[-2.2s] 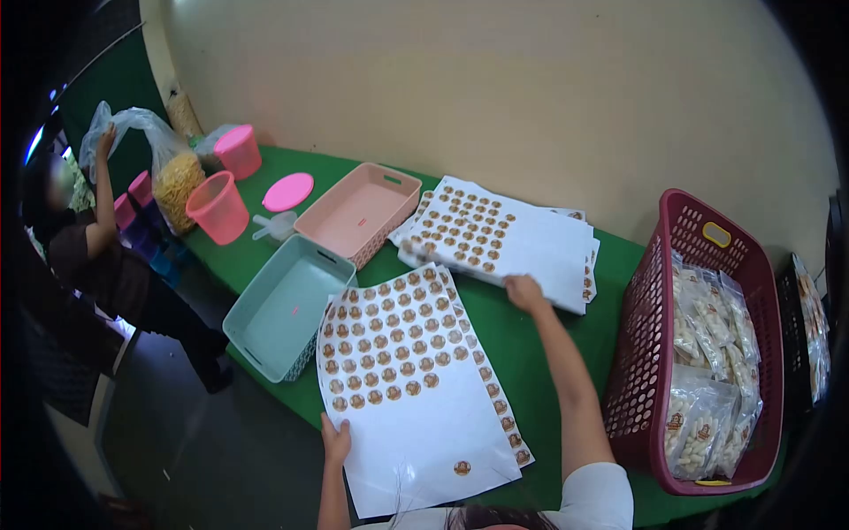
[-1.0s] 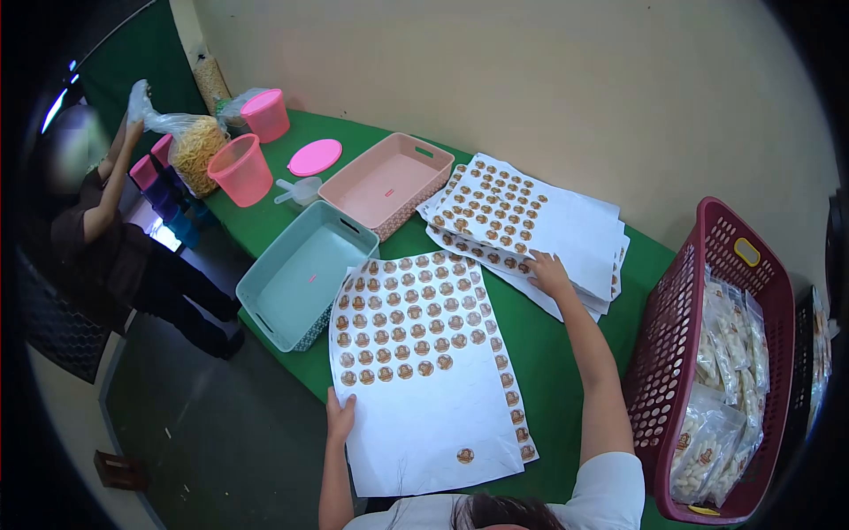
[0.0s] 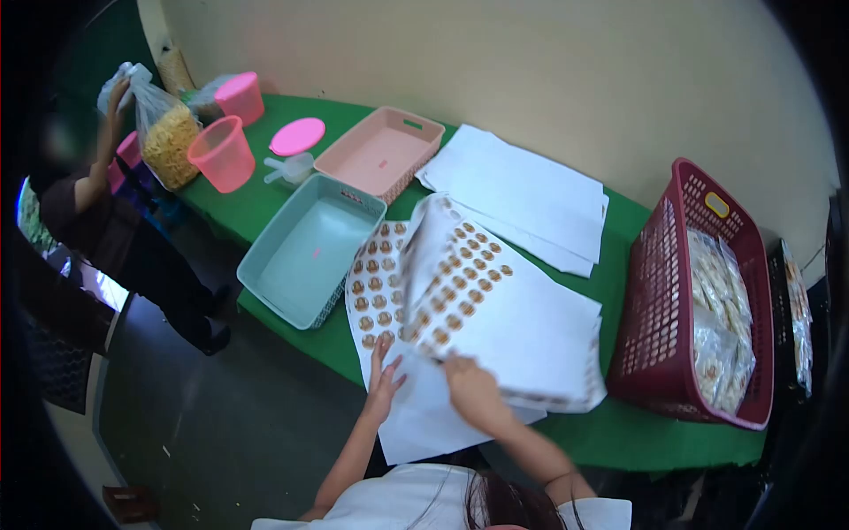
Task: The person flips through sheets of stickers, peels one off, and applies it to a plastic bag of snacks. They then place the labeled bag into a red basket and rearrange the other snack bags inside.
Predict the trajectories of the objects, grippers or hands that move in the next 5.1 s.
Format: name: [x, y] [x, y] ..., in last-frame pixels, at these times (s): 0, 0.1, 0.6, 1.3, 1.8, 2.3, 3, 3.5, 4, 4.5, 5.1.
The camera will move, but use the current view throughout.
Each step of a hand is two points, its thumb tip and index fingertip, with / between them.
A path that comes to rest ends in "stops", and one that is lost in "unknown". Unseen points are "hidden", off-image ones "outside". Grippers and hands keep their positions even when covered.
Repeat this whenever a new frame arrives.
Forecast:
bunch of half-used sticker sheets: [497, 311] [451, 328] [441, 340] [441, 335] [442, 340] [445, 338] [448, 333] [443, 325] [451, 327] [450, 329] [429, 325]
stack of mostly empty white backing sheets: [517, 196] [517, 196] [517, 196] [517, 196] [517, 196] [517, 196] [517, 196] [517, 196] [520, 187] [516, 197] [509, 256]
left hand: [389, 364]/[383, 343] [387, 364]/[387, 350] [385, 372]/[387, 360] [381, 365]/[392, 360] [389, 372]/[388, 361] [387, 369]/[383, 355] [398, 386]/[372, 358] [397, 386]/[362, 367] [401, 388]/[371, 371] [397, 392]/[362, 372] [401, 381]/[377, 357]
right hand: [459, 380]/[449, 363] [422, 412]/[414, 395] [425, 414]/[414, 400] [427, 420]/[415, 408] [414, 413]/[415, 405] [436, 418]/[432, 392] [483, 338]/[481, 328] [513, 230]/[521, 210] [541, 195]/[537, 190] [514, 237]/[514, 231] [500, 308]/[485, 296]

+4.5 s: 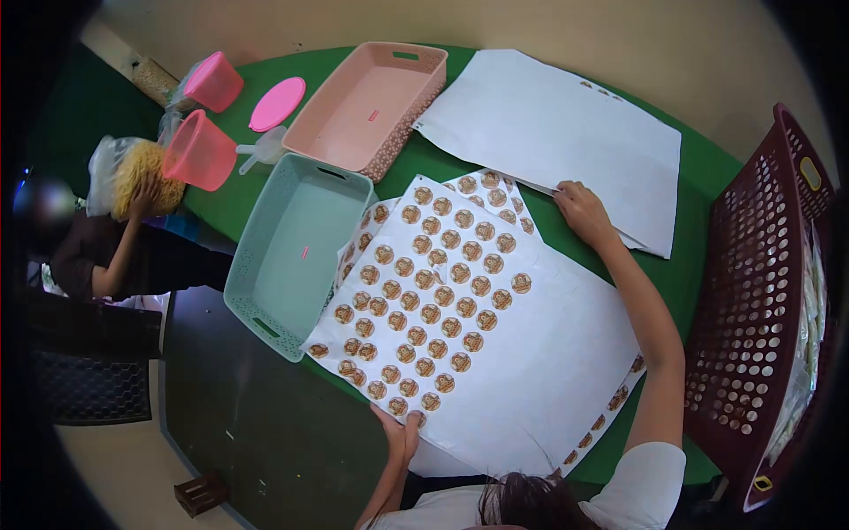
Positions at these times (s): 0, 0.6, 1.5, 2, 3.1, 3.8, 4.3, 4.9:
bunch of half-used sticker sheets: [478, 331] [441, 349] [414, 410] [329, 353] hidden hidden hidden hidden
stack of mostly empty white backing sheets: [557, 143] [574, 296] [454, 351] [473, 362] stops
left hand: [414, 417]/[373, 394] [412, 415]/[383, 386] [395, 403]/[396, 380] [407, 417]/[363, 389] [389, 408]/[369, 386] [401, 396]/[385, 381] [408, 396]/[411, 380] [398, 398]/[414, 388]
right hand: [558, 202]/[557, 194] [514, 404]/[488, 394] [417, 438]/[413, 431] [434, 427]/[423, 416] [426, 439]/[414, 432] [424, 444]/[411, 437] [440, 446]/[422, 427] [437, 449]/[421, 428]

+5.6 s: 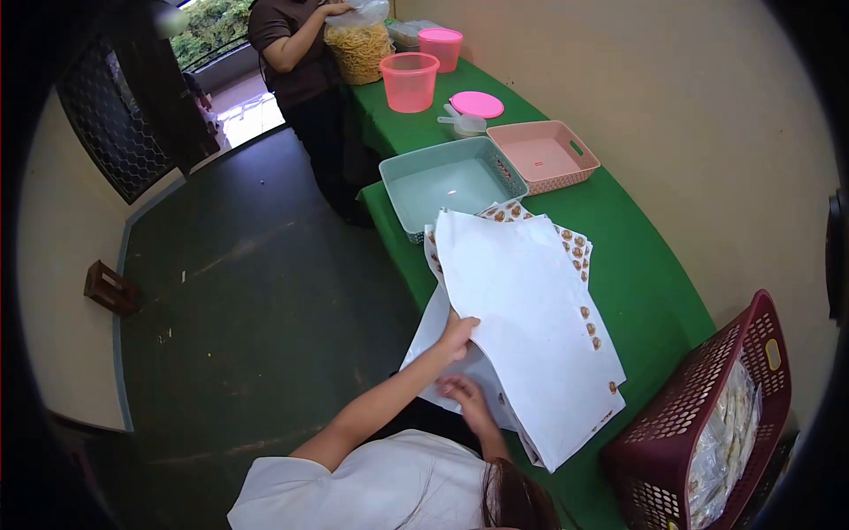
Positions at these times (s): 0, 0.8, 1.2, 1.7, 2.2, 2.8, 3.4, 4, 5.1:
stack of mostly empty white backing sheets: [524, 325] [499, 324] [493, 327] [498, 326] [509, 315] [502, 320] [505, 326] [600, 235] [615, 249]
left hand: [481, 322]/[468, 300] [431, 295]/[436, 274] [441, 303]/[434, 283] [442, 321]/[442, 291] [449, 311]/[442, 293] [459, 309]/[450, 294] [450, 302]/[445, 287] [492, 256]/[488, 236] [499, 280]/[491, 274]
right hand: [446, 387]/[440, 380] [604, 303]/[583, 304] [563, 324]/[563, 314] [572, 318]/[570, 312] [566, 316]/[570, 310] [557, 325]/[564, 312] [557, 328]/[563, 316] [651, 309]/[655, 303] [645, 342]/[643, 341]

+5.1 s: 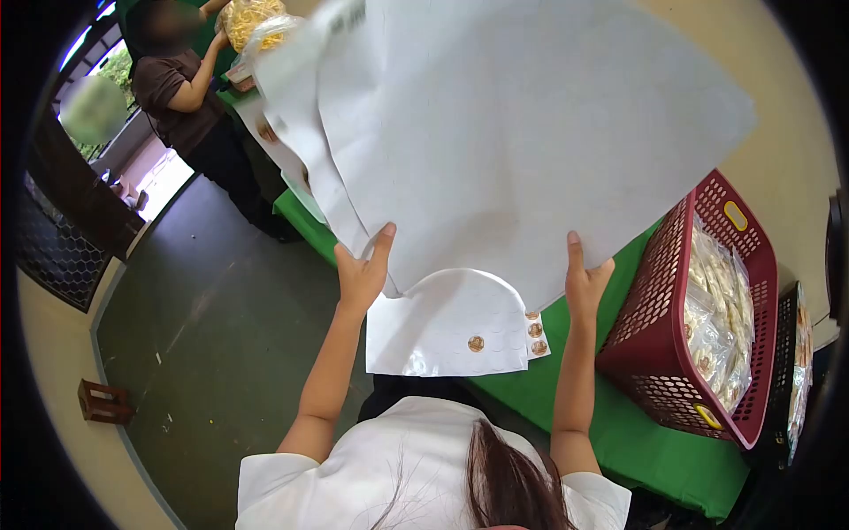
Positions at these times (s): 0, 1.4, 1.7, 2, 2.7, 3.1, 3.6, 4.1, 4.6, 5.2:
large sticker sheets with one lone sticker: [444, 325] [444, 325] [444, 325] [444, 325] [444, 325] [444, 325] [444, 325] [451, 224] [451, 221] [476, 218]
stack of mostly empty white backing sheets: [497, 152] [471, 289] [478, 297] [480, 295] [590, 199] [548, 187] [564, 178] [574, 179] [580, 178] [568, 180]
left hand: [390, 223]/[385, 222] [388, 300]/[396, 284] [404, 321]/[408, 296] [406, 320]/[410, 297] [385, 304]/[379, 291] [355, 335]/[345, 329] [364, 353]/[359, 351] [383, 339]/[376, 339] [390, 349]/[383, 345] [463, 360]/[450, 336]
right hand: [573, 233]/[573, 233] [539, 406]/[526, 379] [480, 404]/[475, 376] [455, 391]/[479, 384] [594, 300]/[612, 284] [586, 243]/[592, 233] [619, 220]/[626, 211] [631, 213]/[641, 203] [636, 211]/[649, 203] [540, 241]/[547, 234]

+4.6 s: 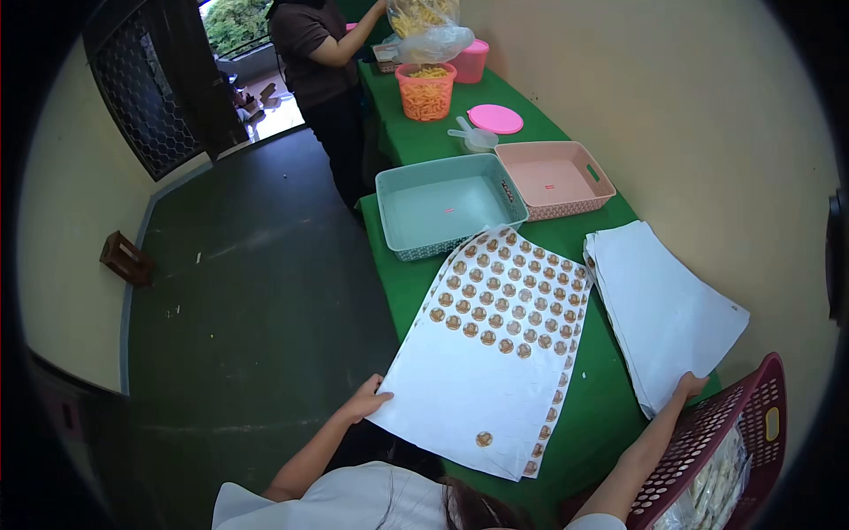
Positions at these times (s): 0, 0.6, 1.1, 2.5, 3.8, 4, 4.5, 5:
large sticker sheets with one lone sticker: [494, 352] [527, 355] [534, 386] [522, 343] [536, 320] [539, 326] [539, 339] [532, 345]
left hand: [392, 395]/[388, 386] [447, 443]/[451, 415] [473, 446]/[481, 429] [420, 237]/[428, 228] [506, 283]/[514, 251] [489, 282]/[495, 249] [490, 270]/[489, 247] [499, 271]/[501, 271]
right hand: [692, 376]/[707, 373] [585, 372]/[596, 368] [507, 457]/[523, 450] [528, 479]/[548, 483] [529, 468]/[538, 486] [531, 463]/[539, 485] [536, 464]/[544, 487] [533, 465]/[545, 475]

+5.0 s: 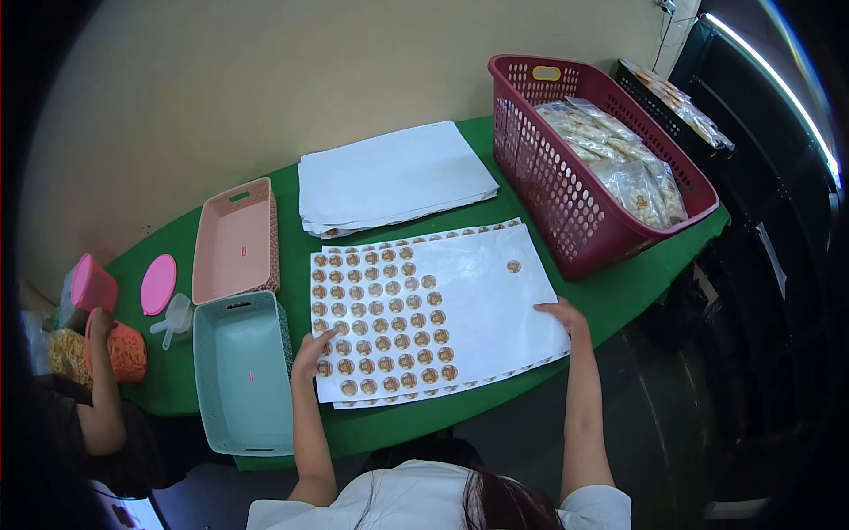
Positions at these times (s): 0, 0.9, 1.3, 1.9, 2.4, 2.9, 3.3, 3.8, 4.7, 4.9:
large sticker sheets with one lone sticker: [431, 314] [463, 257] [450, 269] [437, 323] [442, 323] [450, 312] [446, 297] [446, 301] [451, 303] [455, 305]
left hand: [335, 335]/[332, 331] [360, 378]/[356, 361] [345, 374]/[339, 365] [343, 385]/[339, 378] [343, 367]/[338, 358] [354, 262]/[353, 245] [387, 272]/[358, 248] [398, 407]/[383, 397] [411, 408]/[404, 400] [431, 403]/[401, 398]
right hand: [536, 307]/[542, 294] [545, 331]/[561, 324] [555, 333]/[564, 330] [555, 314]/[556, 296] [550, 330]/[550, 315] [521, 397]/[524, 384] [456, 399]/[464, 385] [509, 370]/[508, 364] [543, 348]/[540, 332] [541, 348]/[540, 332]

